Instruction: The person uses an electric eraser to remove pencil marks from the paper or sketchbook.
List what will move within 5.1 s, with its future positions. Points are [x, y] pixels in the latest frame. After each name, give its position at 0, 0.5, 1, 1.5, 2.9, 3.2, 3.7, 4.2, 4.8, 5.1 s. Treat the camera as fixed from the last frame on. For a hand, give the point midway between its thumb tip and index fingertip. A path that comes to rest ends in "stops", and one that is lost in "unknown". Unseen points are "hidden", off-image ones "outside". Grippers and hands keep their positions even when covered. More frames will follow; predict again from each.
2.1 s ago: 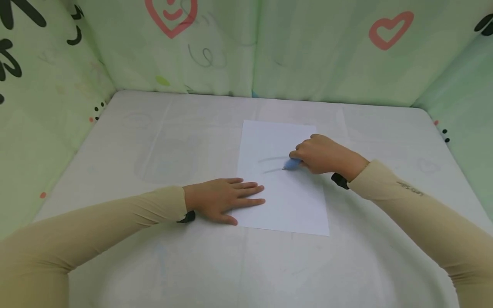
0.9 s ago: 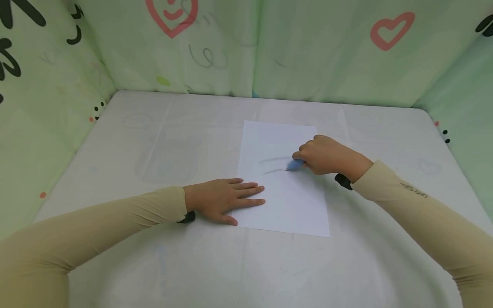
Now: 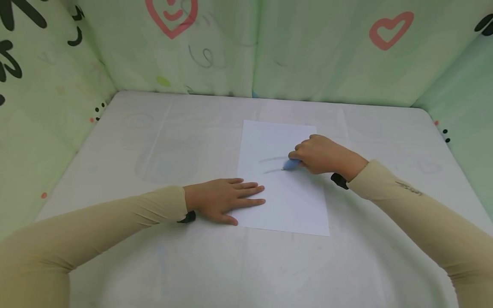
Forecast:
right hand: [306, 163] [307, 163] [304, 163] [303, 162] [305, 162] [303, 161] [302, 160] stops

